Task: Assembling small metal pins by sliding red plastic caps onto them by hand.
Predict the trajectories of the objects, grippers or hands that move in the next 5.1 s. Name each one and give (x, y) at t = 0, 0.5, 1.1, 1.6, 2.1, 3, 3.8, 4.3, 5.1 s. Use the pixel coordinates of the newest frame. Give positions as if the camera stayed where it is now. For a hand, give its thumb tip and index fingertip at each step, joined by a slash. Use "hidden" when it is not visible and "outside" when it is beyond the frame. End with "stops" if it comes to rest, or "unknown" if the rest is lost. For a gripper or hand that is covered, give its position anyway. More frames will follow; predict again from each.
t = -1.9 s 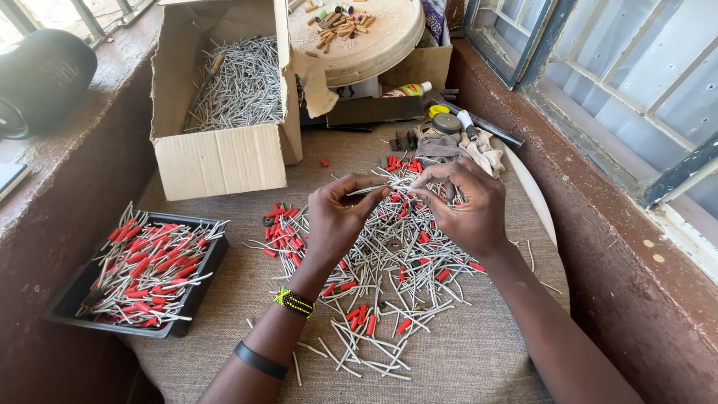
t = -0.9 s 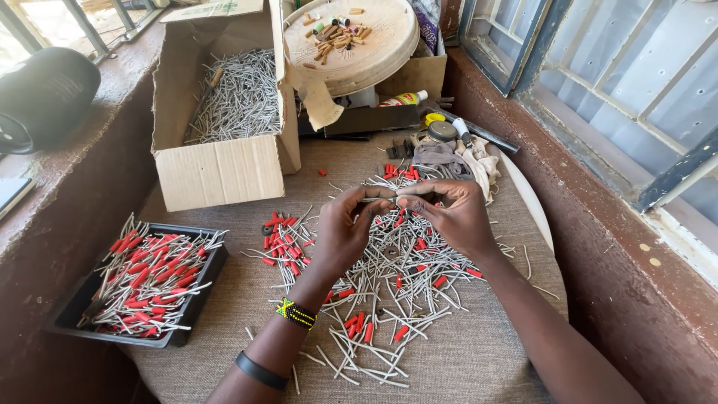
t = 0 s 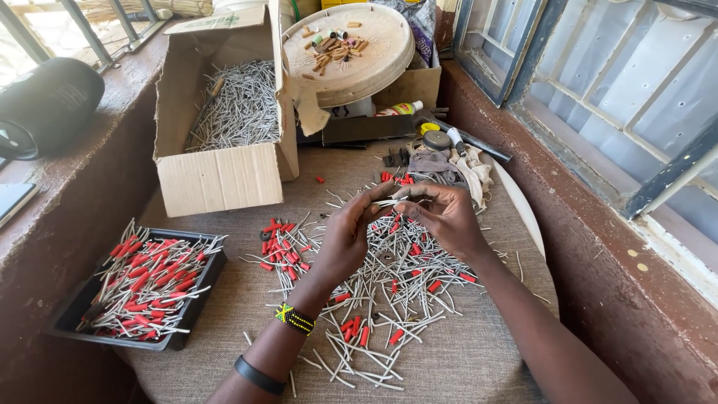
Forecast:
metal pins joined by a red cap: (390, 202) (399, 204) (390, 222) (356, 228) hidden hidden hidden hidden hidden
left hand: (374, 207)/(393, 186) (374, 214)/(396, 193) (376, 226)/(394, 230) (351, 235)/(355, 232) (101, 267)/(90, 284) (289, 269)/(295, 257) (284, 261)/(304, 247) (294, 270)/(308, 262) (355, 220)/(355, 217)
right hand: (400, 212)/(398, 201) (396, 209)/(399, 198) (387, 224)/(386, 219) (369, 234)/(364, 212) (382, 246)/(372, 240) (385, 235)/(374, 226) (369, 257)/(351, 239) (380, 256)/(379, 253) (385, 212)/(374, 210)

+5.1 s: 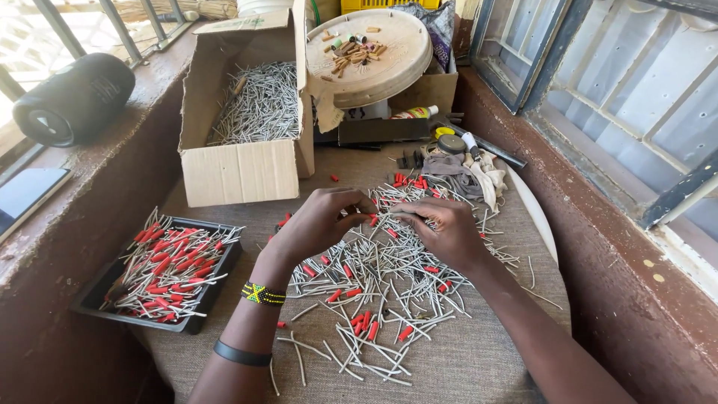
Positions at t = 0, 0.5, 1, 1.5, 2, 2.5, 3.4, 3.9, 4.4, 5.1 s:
red plastic cap: (374, 220) (374, 219) (376, 211) (369, 207) (362, 202) (366, 200) (388, 207) (399, 211) (399, 207) (313, 202)
thin grey metal pin: (392, 215) (388, 209) (386, 211) (388, 209) (355, 202) (357, 201) (380, 208) (390, 211) (391, 207) (303, 201)
thin grey metal pin: hidden hidden hidden hidden hidden hidden (401, 207) (409, 212) (409, 206) (330, 202)
left hand: (371, 218)/(371, 216) (379, 210)/(383, 208) (378, 208)/(382, 216) (383, 213)/(387, 208) (362, 203)/(363, 198) (364, 205)/(367, 193) (381, 208)/(387, 203) (389, 209)/(395, 204) (393, 207)/(400, 203) (313, 211)/(319, 194)
right hand: (401, 212)/(391, 210) (399, 213)/(393, 209) (397, 217)/(389, 213) (404, 214)/(391, 206) (396, 254)/(401, 253) (396, 261)/(393, 255) (413, 207)/(408, 208) (410, 211)/(407, 207) (412, 204)/(408, 203) (397, 207)/(394, 196)

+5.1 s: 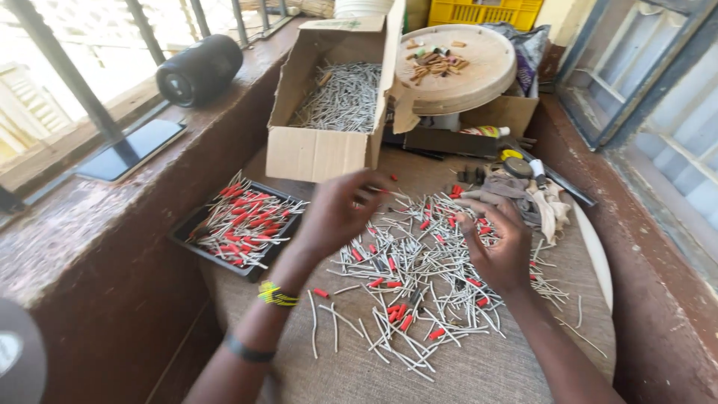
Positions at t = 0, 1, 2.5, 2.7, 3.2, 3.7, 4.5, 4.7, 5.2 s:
red plastic cap: (321, 293) (321, 293) hidden hidden hidden (409, 191) (412, 194) stops
left hand: (381, 200)/(391, 186) (209, 203)/(210, 206) (324, 290)/(324, 290) (339, 295)/(341, 294) (440, 175)/(434, 169) (415, 194)/(414, 182) stops
right hand: (460, 213)/(459, 203) (442, 243)/(439, 238) (347, 329)/(341, 310) (386, 306)/(382, 297) (443, 205)/(437, 199) (457, 200)/(455, 192) stops

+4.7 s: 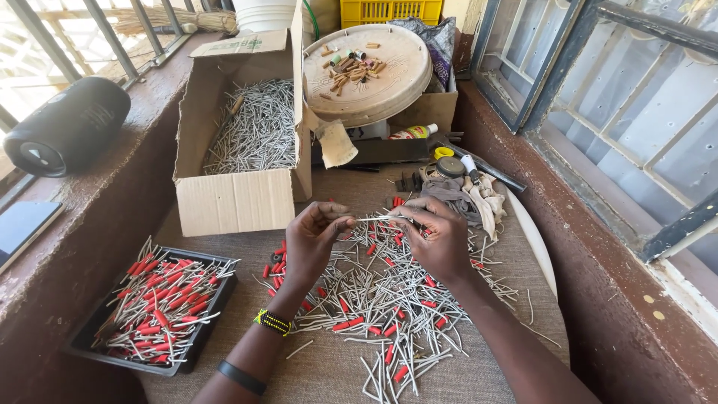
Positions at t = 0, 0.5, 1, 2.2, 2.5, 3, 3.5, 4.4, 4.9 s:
red plastic cap: (350, 220) (352, 220) (353, 218) (344, 207) (347, 211) (349, 217) (354, 222) (362, 226) (371, 229)
thin grey metal pin: (371, 219) (372, 218) (367, 220) (359, 206) (363, 211) (366, 226) (344, 219) (348, 223) (352, 225)
left hand: (353, 222)/(347, 210) (355, 220)/(349, 211) (352, 215)/(344, 206) (346, 208)/(338, 199) (343, 211)/(338, 201) (343, 217)/(339, 209) (349, 223)/(345, 213) (368, 229)/(360, 215) (372, 231)/(365, 217)
right hand: (396, 216)/(390, 214) (394, 217)/(389, 215) (388, 220)/(384, 218) (351, 326)/(353, 321) (348, 332)/(350, 326) (391, 224)/(387, 218) (393, 225)/(386, 220) (394, 228)/(387, 225) (389, 229)/(385, 227)

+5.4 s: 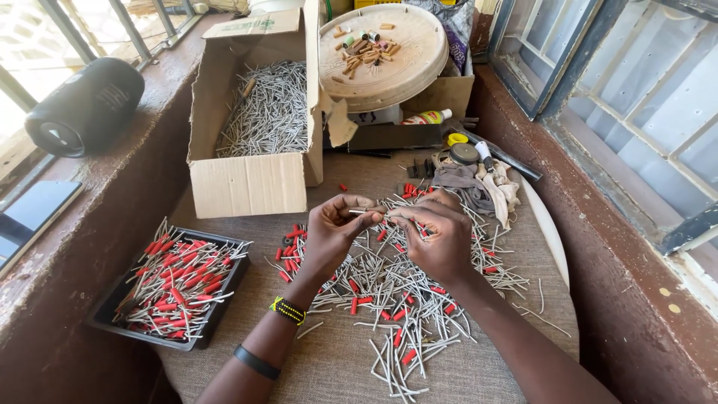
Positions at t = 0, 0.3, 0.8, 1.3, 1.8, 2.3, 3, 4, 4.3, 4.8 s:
red plastic cap: (379, 214) (363, 204) (156, 242) hidden hidden hidden hidden hidden hidden hidden
thin grey metal pin: (362, 212) (348, 200) (139, 239) hidden hidden hidden hidden hidden hidden hidden
thin grey metal pin: (394, 218) (380, 205) hidden hidden hidden hidden hidden hidden hidden hidden
left hand: (386, 214)/(378, 202) (374, 203)/(363, 187) (165, 232)/(148, 229) (142, 239)/(142, 242) (388, 234)/(402, 226) (400, 250)/(409, 238) (398, 248)/(406, 243) (393, 240)/(392, 234) (396, 242)/(395, 236) (393, 238)/(394, 230)
right hand: (396, 216)/(393, 214) (395, 206)/(394, 191) (405, 203)/(398, 203) (415, 212)/(412, 201) (421, 210)/(414, 208) (428, 209)/(420, 206) (431, 200)/(420, 214) (397, 257)/(399, 234) (409, 246)/(404, 236) (412, 224)/(406, 227)

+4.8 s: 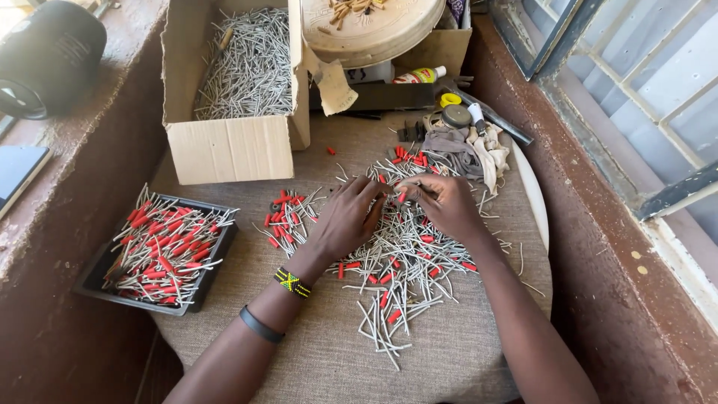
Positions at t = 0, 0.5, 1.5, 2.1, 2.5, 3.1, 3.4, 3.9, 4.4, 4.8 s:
thin grey metal pin: hidden (391, 185) (383, 200) (384, 197) (392, 186) (387, 184) (386, 193) stops
red plastic cap: hidden hidden hidden hidden hidden hidden hidden (363, 221) (371, 199) (373, 196)
left hand: (384, 203)/(386, 195) (375, 199)/(371, 193) (371, 222)/(370, 214) (372, 206)/(373, 201) (384, 198)/(386, 193) (387, 186)/(390, 185) (383, 189)/(381, 180) (360, 226)/(359, 220) (368, 202)/(368, 195) (367, 199)/(368, 194)
right hand: (404, 190)/(398, 192) (409, 183)/(402, 181) (391, 210)/(385, 199) (394, 197)/(384, 187) (395, 193)/(389, 187) (392, 199)/(384, 201) (389, 191)/(377, 195) (395, 199)/(393, 191) (392, 197)/(388, 190) (397, 192)/(391, 188)

